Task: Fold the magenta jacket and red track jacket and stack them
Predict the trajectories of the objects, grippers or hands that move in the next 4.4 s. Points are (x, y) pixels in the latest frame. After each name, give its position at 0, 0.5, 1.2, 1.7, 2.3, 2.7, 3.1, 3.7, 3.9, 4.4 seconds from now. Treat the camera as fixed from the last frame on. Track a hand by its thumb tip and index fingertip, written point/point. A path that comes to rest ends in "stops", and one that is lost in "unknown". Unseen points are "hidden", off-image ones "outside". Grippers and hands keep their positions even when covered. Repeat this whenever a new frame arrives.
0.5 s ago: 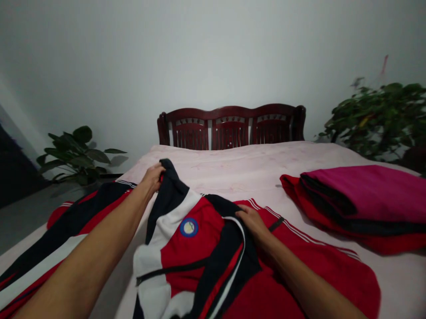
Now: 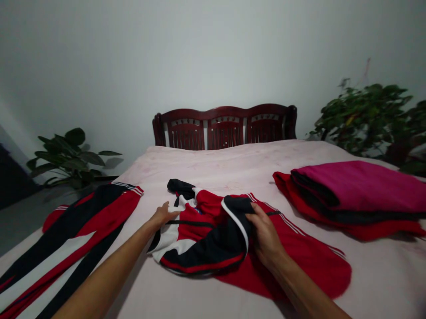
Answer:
red track jacket with blue badge: (236, 241) (213, 254) (223, 232) (222, 238) (224, 247) (221, 253) (219, 254) (218, 252) (218, 251) (221, 256)
right hand: (242, 219)/(238, 208) (231, 205)/(228, 203) (261, 181)/(265, 175) (280, 228)/(282, 222) (270, 258)/(260, 239) (192, 281)/(185, 254) (257, 315)/(237, 300) (307, 300)/(285, 289) (316, 284)/(301, 281) (284, 263)/(271, 248)

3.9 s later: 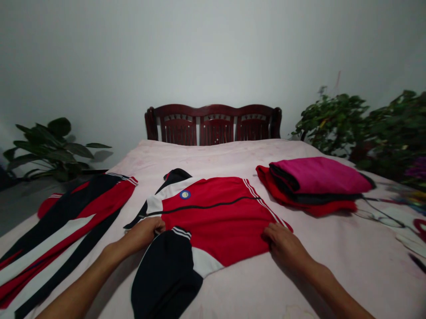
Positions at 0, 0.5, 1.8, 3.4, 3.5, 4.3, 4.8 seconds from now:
red track jacket with blue badge: (206, 224) (209, 228) (207, 211) (209, 208) (212, 209) (208, 211) (208, 235)
left hand: (160, 236)/(162, 238) (174, 231)/(181, 232) (159, 215)/(162, 215) (149, 222)/(158, 213) (145, 221)/(153, 216) (145, 232)/(156, 226) (154, 248)/(165, 238)
right hand: (278, 243)/(268, 243) (256, 229)/(248, 221) (251, 202)/(253, 205) unknown

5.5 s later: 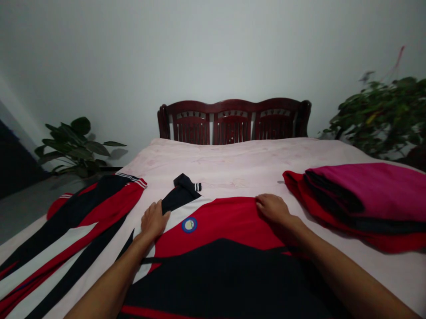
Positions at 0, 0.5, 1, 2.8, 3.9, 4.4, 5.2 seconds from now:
red track jacket with blue badge: (223, 255) (217, 253) (221, 270) (219, 277) (219, 277) (221, 285) (226, 280)
left hand: (168, 210)/(161, 200) (169, 204)/(168, 201) (164, 229)/(161, 226) (173, 234)/(172, 219) (191, 232)/(194, 226) (185, 218)/(186, 224) (177, 225)/(176, 223)
right hand: (257, 203)/(255, 198) (251, 201)/(246, 201) (273, 226)/(270, 227) (211, 221)/(212, 224) (233, 210)/(229, 218) (233, 244)/(225, 235) (300, 240)/(290, 232)

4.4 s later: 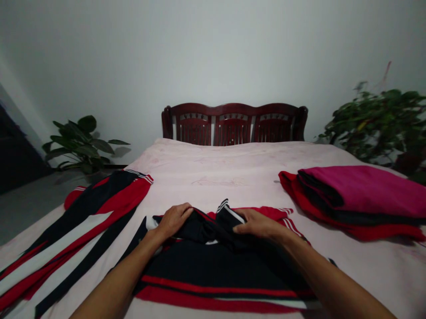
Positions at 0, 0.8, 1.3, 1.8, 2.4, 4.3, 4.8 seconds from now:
red track jacket with blue badge: (223, 261) (227, 259) (232, 254) (229, 258) (218, 261) (215, 256) (214, 258)
left hand: (192, 208)/(192, 214) (185, 215)/(183, 213) (195, 256)/(214, 248) (165, 209)/(169, 208) (161, 218)/(168, 216) (275, 245)/(266, 225) (290, 261)/(277, 231)
right hand: (234, 227)/(227, 222) (289, 226)/(282, 222) (288, 204)/(286, 195) unknown

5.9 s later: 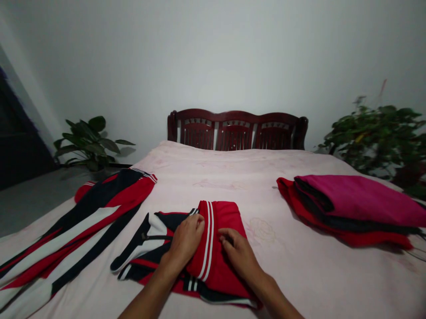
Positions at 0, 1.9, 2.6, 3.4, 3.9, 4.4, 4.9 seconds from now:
red track jacket with blue badge: (193, 251) (205, 238) (211, 237) (247, 218) (296, 210) (376, 198) (376, 198)
left hand: (201, 221)/(204, 223) (182, 211)/(184, 209) (204, 254)/(210, 233) (181, 238)/(181, 221) (184, 234)/(182, 222) (184, 235)/(187, 226) (185, 240)/(185, 226)
right hand: (224, 238)/(217, 232) (211, 235)/(210, 221) (230, 206)/(235, 202) (254, 213)/(249, 205) unknown

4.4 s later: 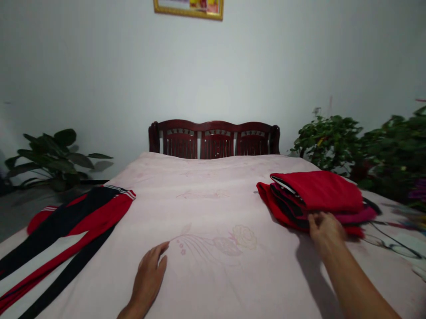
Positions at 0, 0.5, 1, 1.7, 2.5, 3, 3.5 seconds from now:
navy, red and white striped jacket: (67, 237) (67, 237) (67, 237) (67, 237) (67, 237) outside (24, 261)
left hand: (163, 256)/(167, 244) (164, 261)/(164, 245) (161, 261)/(161, 245) (161, 259)/(161, 245) (158, 261)/(161, 247) (77, 251)/(62, 235) (62, 218)/(58, 221)
right hand: (307, 215)/(311, 209) (243, 245)/(239, 237) stops

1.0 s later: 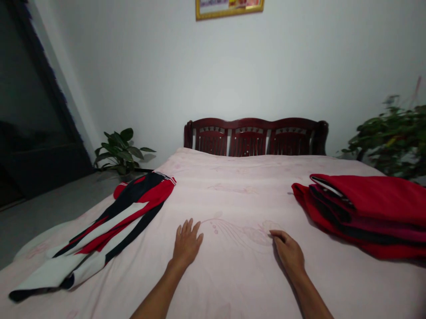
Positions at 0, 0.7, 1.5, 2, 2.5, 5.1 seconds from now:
navy, red and white striped jacket: (114, 223) (114, 223) (114, 223) (116, 224) (127, 209) hidden
left hand: (200, 234)/(199, 223) (199, 233)/(198, 222) (197, 234)/(199, 225) (144, 214)/(136, 201) (138, 189)/(135, 191) unknown
right hand: (276, 237)/(271, 232) (276, 236)/(271, 232) (275, 236)/(271, 233) (275, 236)/(270, 233) (276, 236)/(270, 232) (254, 237)/(250, 234)

